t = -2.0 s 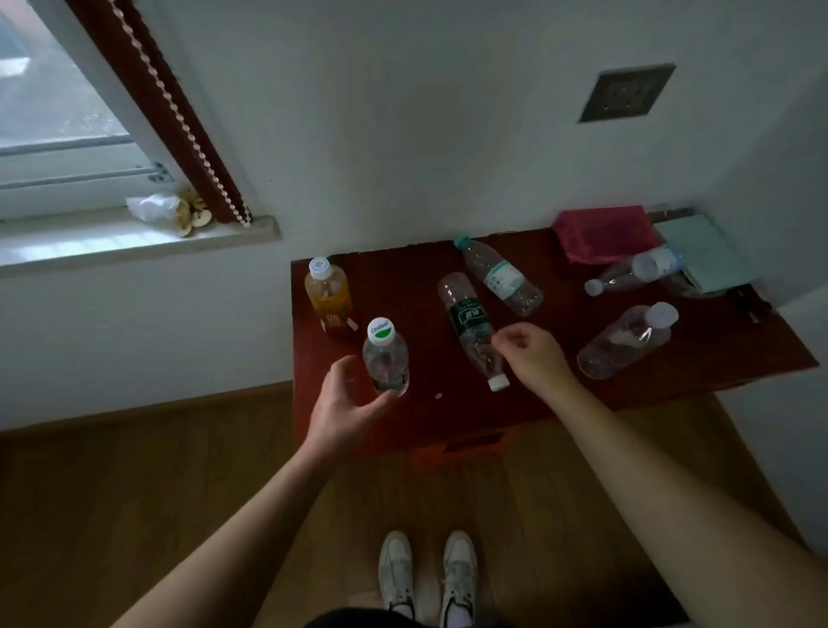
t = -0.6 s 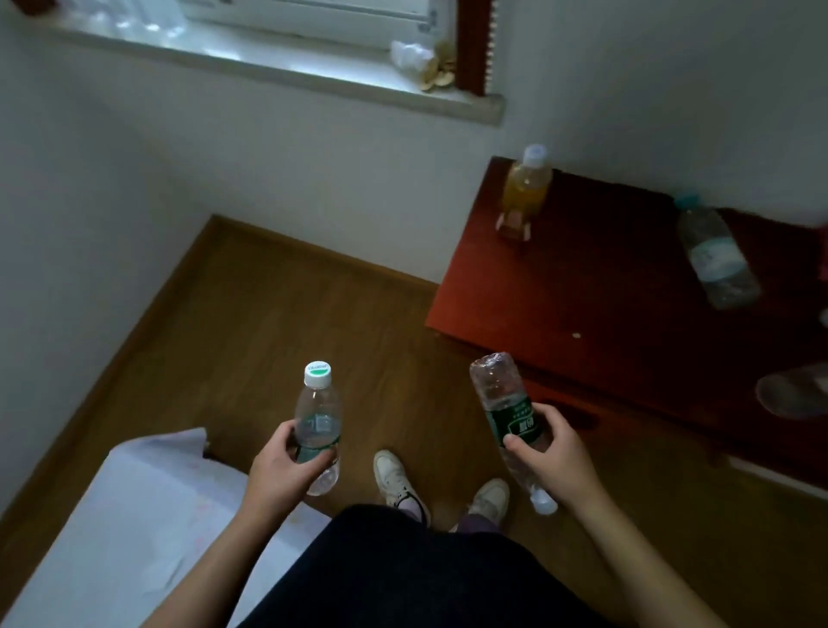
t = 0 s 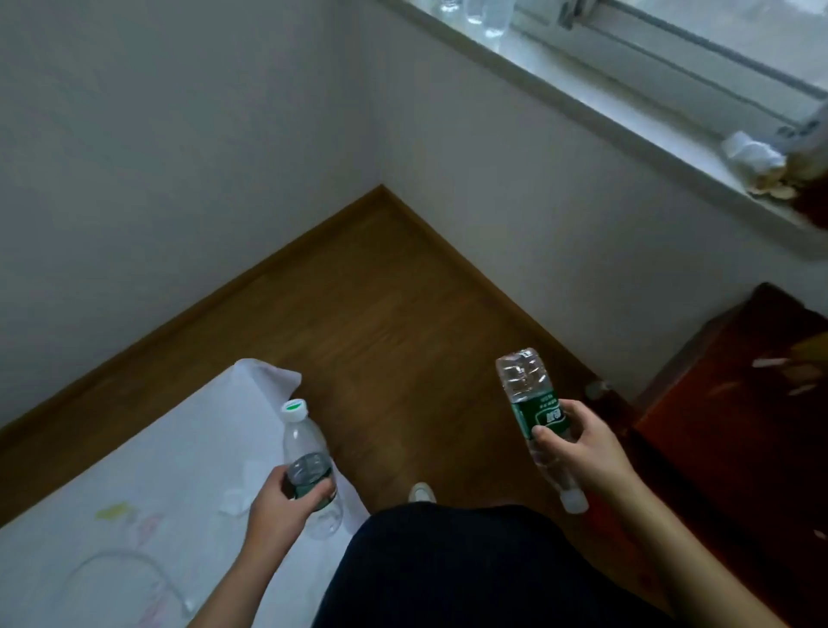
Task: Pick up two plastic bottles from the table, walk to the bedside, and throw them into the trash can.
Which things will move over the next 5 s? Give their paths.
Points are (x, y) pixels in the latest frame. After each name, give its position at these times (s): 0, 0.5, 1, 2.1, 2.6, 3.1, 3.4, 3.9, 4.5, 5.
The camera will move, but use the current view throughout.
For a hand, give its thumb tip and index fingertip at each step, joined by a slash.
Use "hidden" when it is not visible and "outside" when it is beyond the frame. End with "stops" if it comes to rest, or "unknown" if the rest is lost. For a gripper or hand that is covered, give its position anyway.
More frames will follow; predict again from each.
clear bottle with green-and-white cap: (309, 471) (261, 338) (188, 375) (1, 292) outside outside outside outside outside outside
clear bottle with dark green label and white cap: (540, 421) (464, 297) (293, 208) (80, 163) outside outside outside outside outside outside
left hand: (334, 480)/(309, 468) (282, 346)/(260, 343) (216, 365)/(203, 386) (26, 273)/(20, 301) outside/(7, 379) outside outside outside outside outside
right hand: (533, 432)/(546, 402) (455, 299)/(468, 286) (290, 208)/(292, 202) (83, 168)/(79, 165) outside outside outside outside outside outside

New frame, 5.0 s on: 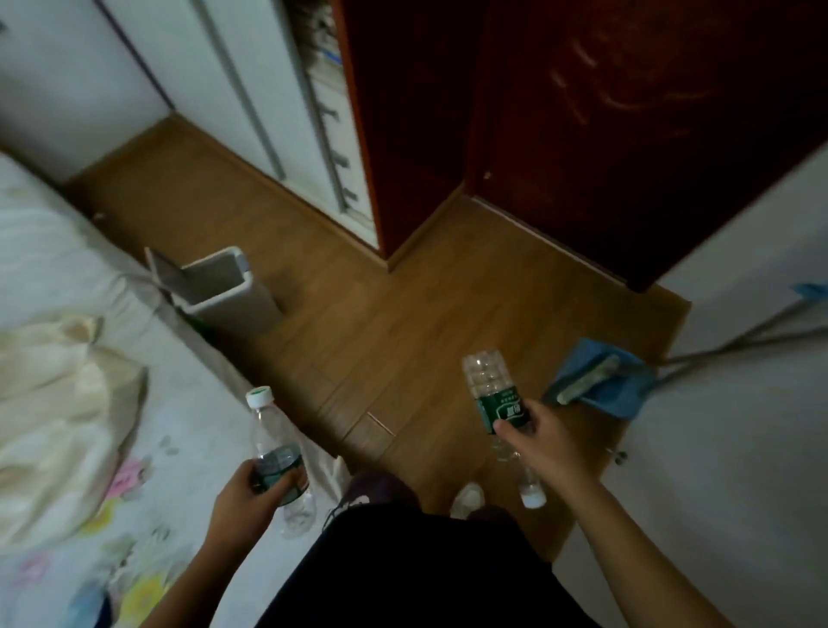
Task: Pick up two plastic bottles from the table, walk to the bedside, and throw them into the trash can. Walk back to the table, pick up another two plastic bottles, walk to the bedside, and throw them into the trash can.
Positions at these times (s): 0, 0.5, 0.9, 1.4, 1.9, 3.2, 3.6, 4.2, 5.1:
clear bottle with green-and-white cap: (279, 462) (243, 373) (220, 235) (90, 238) (67, 243) (211, 276) (206, 265) hidden hidden
clear bottle with dark green label and white cap: (501, 417) (438, 304) (414, 234) (263, 186) (183, 188) (234, 276) (234, 276) (234, 276) hidden
left hand: (301, 472)/(281, 469) (266, 381)/(251, 389) (240, 237)/(228, 247) (125, 240)/(109, 255) (99, 245)/(86, 257) (217, 275)/(220, 294) (200, 273)/(211, 282) (165, 270)/(178, 272) (283, 339)/(292, 333)
right hand: (496, 423)/(502, 403) (421, 292)/(432, 280) (393, 218)/(406, 212) (240, 159)/(241, 156) (147, 160)/(153, 159) (236, 261)/(243, 264) (235, 249)/(239, 253) (204, 189)/(208, 194) (246, 208)/(249, 211)

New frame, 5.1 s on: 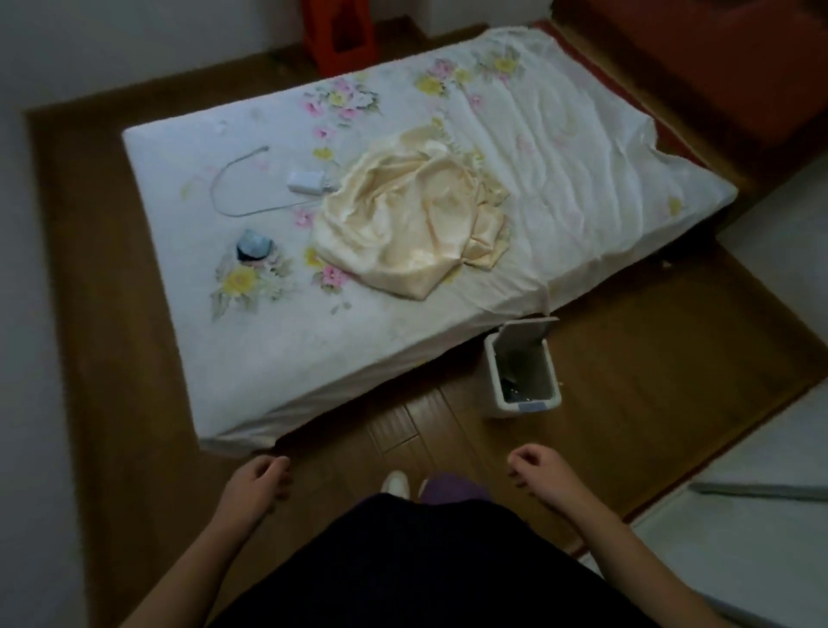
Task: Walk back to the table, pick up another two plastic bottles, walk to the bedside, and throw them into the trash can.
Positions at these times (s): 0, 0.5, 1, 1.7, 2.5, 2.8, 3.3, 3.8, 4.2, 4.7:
left hand: (284, 459)/(294, 469) outside outside outside outside outside outside outside outside outside
right hand: (509, 459)/(504, 462) (308, 493)/(308, 498) (221, 496)/(225, 506) (93, 371)/(98, 380) (65, 240)/(65, 248) (79, 196)/(79, 203) outside (40, 46)/(40, 55) (72, 12)/(69, 17) outside

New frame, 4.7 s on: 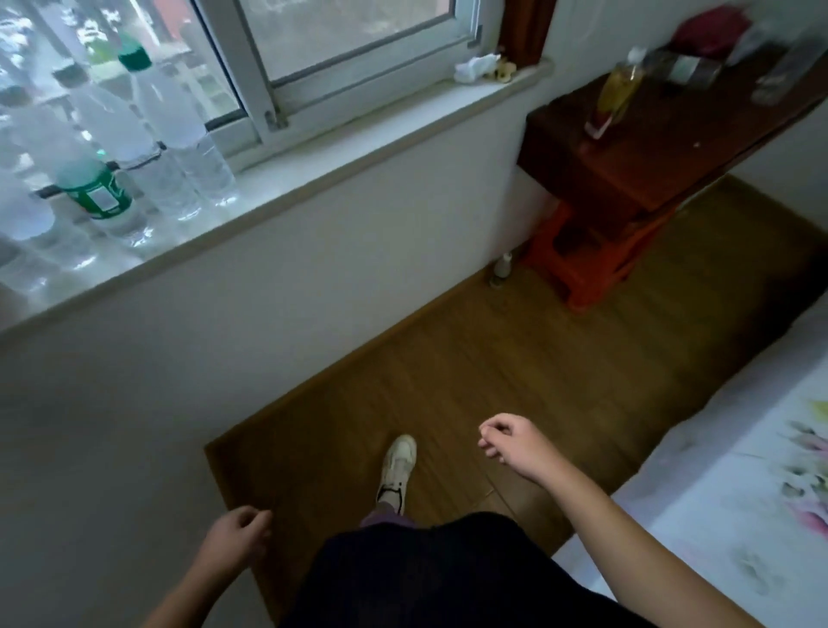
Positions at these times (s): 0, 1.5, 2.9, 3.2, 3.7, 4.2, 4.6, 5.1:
yellow and red labeled bottle: (615, 95) (615, 95) (615, 95) (615, 95) (615, 88) (638, 113) (674, 157) (739, 287)
clear bottle with teal cap: (682, 69) (682, 69) (682, 69) (682, 69) (682, 69) (676, 66) (666, 93) (694, 169)
left hand: (268, 518)/(270, 534) (661, 249)/(651, 256) (687, 130)/(685, 137) (667, 103)/(628, 114) (640, 89)/(618, 80) (664, 100)/(634, 107) (691, 136)/(663, 152) (747, 257)/(718, 294)
right hand: (484, 430)/(478, 435) (824, 353)/(809, 366) (778, 87)/(771, 94) (754, 86)/(748, 92) (732, 57)/(725, 63) (671, 46)/(667, 53) (671, 91)/(656, 84) (713, 168)/(675, 167)

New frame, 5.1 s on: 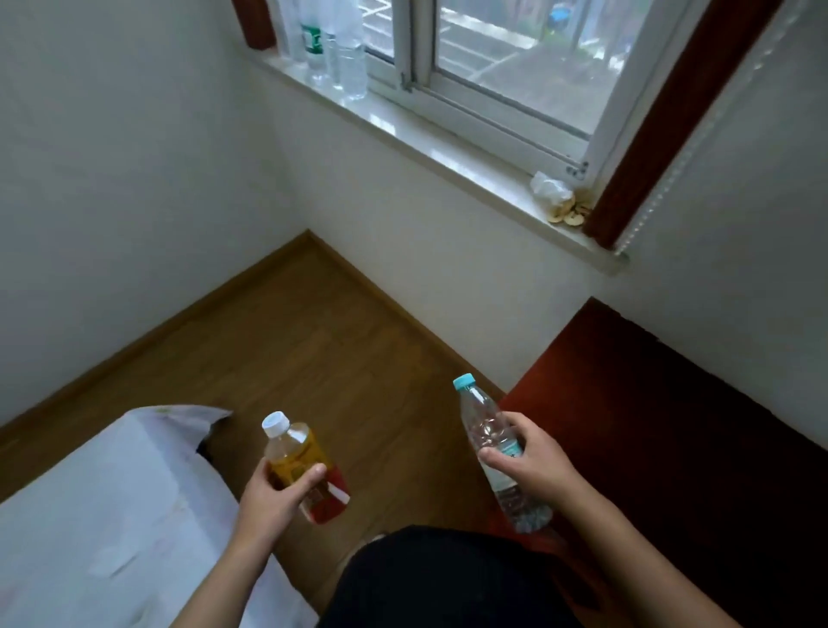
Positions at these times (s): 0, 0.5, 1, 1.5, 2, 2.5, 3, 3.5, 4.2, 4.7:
yellow and red labeled bottle: (304, 469) (185, 459) (132, 366) (86, 390) (39, 266) outside outside outside outside outside
clear bottle with teal cap: (503, 454) (405, 408) (343, 307) (216, 239) (216, 205) (132, 178) outside outside outside outside
left hand: (325, 461)/(298, 445) (193, 445)/(170, 442) (142, 346)/(120, 355) (102, 368)/(82, 387) (47, 246)/(34, 261) outside outside outside outside outside
right hand: (479, 452)/(489, 419) (375, 408)/(390, 377) (314, 303)/(329, 288) (188, 233)/(196, 222) (185, 200)/(202, 193) (99, 174)/(115, 173) outside outside outside outside

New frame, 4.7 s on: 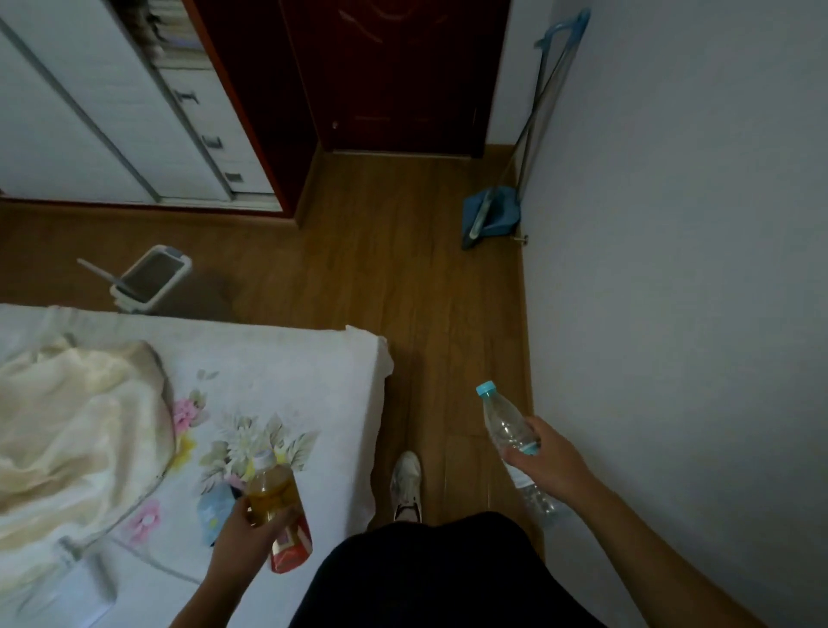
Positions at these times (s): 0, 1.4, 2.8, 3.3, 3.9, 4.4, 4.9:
yellow and red labeled bottle: (277, 510) (307, 236) (149, 204) (64, 218) (127, 247) (155, 270) (135, 271)
clear bottle with teal cap: (516, 451) (433, 147) (183, 109) (105, 146) (142, 216) (170, 239) (152, 249)
left hand: (301, 511)/(277, 506) (315, 225)/(300, 237) (158, 191)/(149, 212) (66, 200)/(66, 232) (124, 241)/(130, 256) (144, 264)/(163, 285) (146, 268)/(149, 269)
right hand: (499, 451)/(512, 424) (418, 143)/(419, 135) (173, 109)/(167, 111) (88, 146)/(90, 150) (122, 217)/(131, 222) (154, 242)/(161, 245) (134, 251)/(146, 254)

